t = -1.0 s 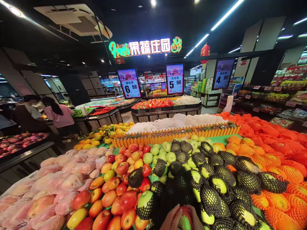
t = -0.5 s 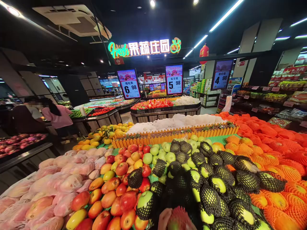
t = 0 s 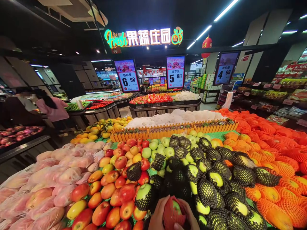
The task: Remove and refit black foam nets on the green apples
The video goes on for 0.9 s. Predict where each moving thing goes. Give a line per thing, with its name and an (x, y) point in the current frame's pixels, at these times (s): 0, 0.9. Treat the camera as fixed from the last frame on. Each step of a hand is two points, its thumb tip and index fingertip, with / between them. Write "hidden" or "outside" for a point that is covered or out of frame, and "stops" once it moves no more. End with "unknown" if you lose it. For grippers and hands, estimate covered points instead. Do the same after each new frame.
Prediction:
apple in pink foam net: (174, 213) (163, 148)
left hand: (174, 224)/(168, 197) (168, 151)/(160, 143)
right hand: (177, 227)/(176, 200) (179, 213)/(179, 200)

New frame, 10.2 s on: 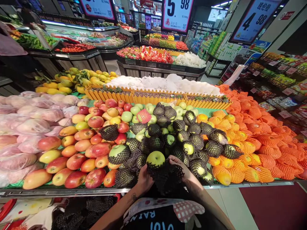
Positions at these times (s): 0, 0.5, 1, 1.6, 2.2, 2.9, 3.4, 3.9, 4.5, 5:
green apple in black foam net: (157, 164) (157, 163) (166, 171) (156, 163) (165, 159) (161, 169) (160, 167) (159, 171) (163, 176) (160, 183)
left hand: (147, 164)/(155, 162) (147, 161)/(159, 161) (157, 171)/(164, 165) (143, 166)/(151, 163) (157, 167)/(154, 165) (144, 164)/(149, 155) (152, 165)/(154, 158) (156, 177)/(156, 161) (160, 185)/(160, 164) (158, 169)/(162, 169)
right hand: (169, 161)/(169, 165) (171, 159)/(171, 162) (167, 157)/(168, 160) (165, 159)/(160, 160) (172, 160)/(170, 150) (169, 168)/(167, 156) (171, 166)/(165, 158) (167, 164)/(168, 163) (170, 160)/(171, 161) (165, 161)/(168, 163)

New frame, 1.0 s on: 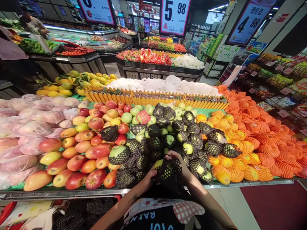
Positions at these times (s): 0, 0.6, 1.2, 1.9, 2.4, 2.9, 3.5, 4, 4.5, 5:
green apple in black foam net: (166, 171) (156, 163) (165, 159) (161, 168) (159, 166) (159, 170) (163, 175) (159, 182) (159, 172) (163, 160)
left hand: (157, 170)/(164, 164) (143, 166)/(151, 163) (157, 166)/(154, 165) (144, 163)/(149, 154) (152, 164)/(153, 158) (156, 176)/(156, 160) (159, 184)/(159, 164) (158, 168)/(162, 168) unknown
right hand: (166, 157)/(167, 159) (165, 158)/(160, 160) (172, 159)/(169, 150) (169, 167)/(167, 156) (170, 165)/(165, 157) (167, 164)/(168, 162) (169, 159)/(171, 161) (164, 160)/(168, 162) (159, 190)/(160, 159) (164, 184)/(162, 173)

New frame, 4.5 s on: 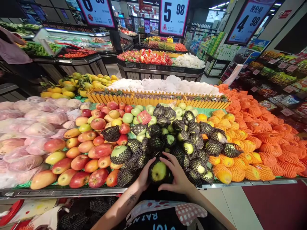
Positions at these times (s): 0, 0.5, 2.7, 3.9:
green apple in black foam net: (159, 171) (163, 160) (186, 106) (186, 106)
pale green apple in black foam net: (218, 136) (218, 136) (216, 133) (204, 121)
right hand: (160, 189)/(160, 158) (165, 183)/(162, 172) (214, 137)/(215, 126) (208, 135)/(212, 126)

